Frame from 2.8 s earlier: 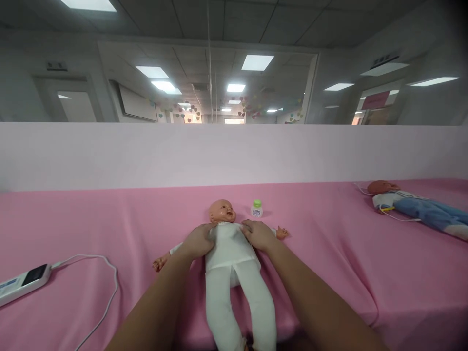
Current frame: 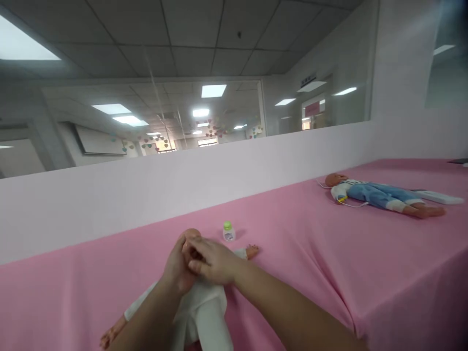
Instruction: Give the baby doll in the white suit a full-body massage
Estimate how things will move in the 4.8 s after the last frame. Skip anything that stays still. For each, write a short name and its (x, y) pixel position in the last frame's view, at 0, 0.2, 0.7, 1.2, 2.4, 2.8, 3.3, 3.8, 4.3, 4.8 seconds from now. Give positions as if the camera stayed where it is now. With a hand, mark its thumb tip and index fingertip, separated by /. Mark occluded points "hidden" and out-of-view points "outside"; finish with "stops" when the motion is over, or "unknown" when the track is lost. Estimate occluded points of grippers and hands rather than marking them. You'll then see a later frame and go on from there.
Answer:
left hand: (188, 236)/(203, 238) (168, 256)/(191, 251) (157, 258)/(183, 253) (165, 257)/(196, 251) (145, 262)/(179, 253) (164, 260)/(196, 252) (177, 273)/(184, 267) (185, 290)/(186, 274) outside/(187, 336) (205, 302)/(213, 279)
right hand: (189, 270)/(184, 242) outside/(159, 277) (177, 316)/(182, 267) (170, 322)/(178, 269) (172, 336)/(172, 279) (169, 331)/(174, 272) (187, 311)/(181, 293) (197, 299)/(198, 268) (213, 280)/(214, 274) (214, 278)/(213, 275)

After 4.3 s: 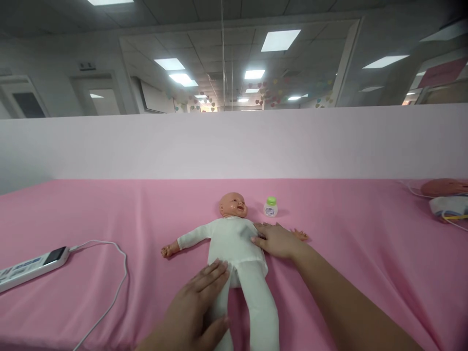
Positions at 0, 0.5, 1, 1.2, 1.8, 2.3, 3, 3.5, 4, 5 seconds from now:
left hand: (226, 316)/(230, 271) (247, 253)/(254, 237) (220, 223)/(224, 222) (220, 224)/(222, 227) (217, 227)/(216, 230) (251, 295)/(271, 273) (219, 225)/(216, 233) (219, 225)/(217, 233) (218, 228)/(221, 228) (218, 225)/(222, 222)
right hand: (252, 237)/(250, 233) (252, 237)/(250, 234) (246, 241)/(239, 228) (226, 282)/(212, 258) (249, 230)/(249, 223) (251, 229)/(251, 227) (248, 235)/(243, 224) (229, 256)/(224, 235) (247, 234)/(250, 226) (247, 241)/(241, 226)

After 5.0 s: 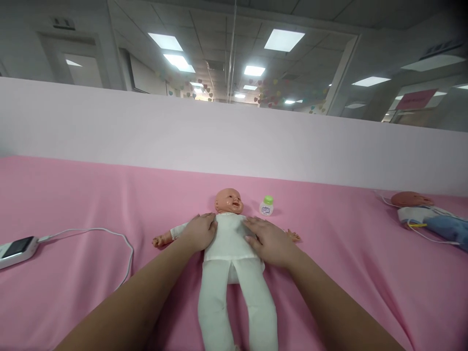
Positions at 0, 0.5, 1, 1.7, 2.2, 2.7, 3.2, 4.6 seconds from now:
left hand: (216, 222)/(219, 219) (217, 223)/(220, 223) (203, 230)/(214, 224) (181, 220)/(179, 211) (185, 209)/(179, 201) (180, 208)/(179, 209) (178, 210)/(179, 207) (181, 205)/(179, 206)
right hand: (247, 240)/(241, 224) (225, 255)/(222, 228) (254, 230)/(259, 228) (276, 227)/(281, 224) (280, 212)/(280, 211) (280, 212)/(278, 213) (280, 215)/(276, 215) (278, 222)/(274, 219)

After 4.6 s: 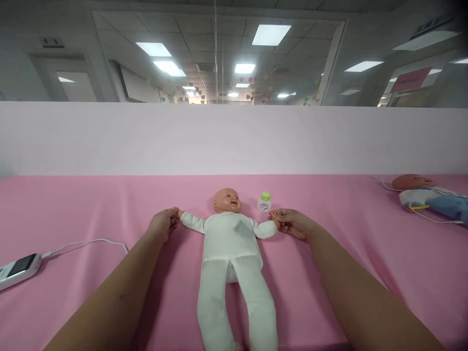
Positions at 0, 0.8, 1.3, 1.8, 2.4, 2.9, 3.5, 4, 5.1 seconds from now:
right hand: (276, 218)/(272, 216) (274, 217)/(271, 217) (271, 209)/(272, 218) (275, 215)/(273, 215) (273, 209)/(273, 217) (272, 212)/(272, 215) (272, 211)/(273, 216) (273, 211)/(275, 218) (275, 214)/(272, 215)

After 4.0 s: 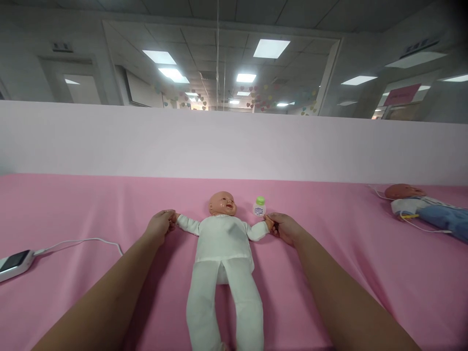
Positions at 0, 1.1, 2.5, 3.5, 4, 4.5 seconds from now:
right hand: (267, 215)/(269, 221) (269, 217)/(266, 218) (272, 222)/(271, 219) (273, 221)/(270, 220) (272, 215)/(272, 219) (272, 223)/(270, 220)

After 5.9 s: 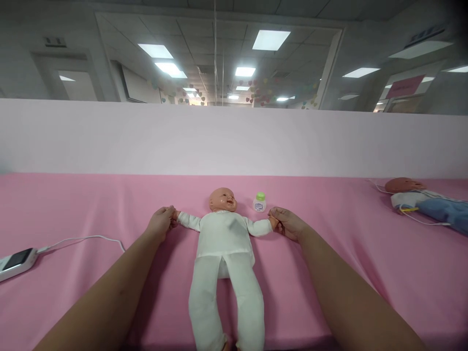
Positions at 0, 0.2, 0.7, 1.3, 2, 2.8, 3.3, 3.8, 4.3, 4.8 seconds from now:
left hand: (176, 208)/(174, 212) (176, 211)/(176, 210) (178, 209)/(175, 212) (178, 214)/(177, 209) (194, 219)/(186, 222) (207, 231)/(218, 217) (205, 220)/(207, 214) (189, 209)/(188, 212) (211, 235)/(220, 221) (201, 216)/(201, 216)
right hand: (269, 211)/(272, 217) (270, 210)/(268, 211) (269, 214)/(273, 217) (271, 214)/(267, 211) (264, 212)/(264, 211) (241, 234)/(229, 228) (251, 211)/(250, 203) unknown

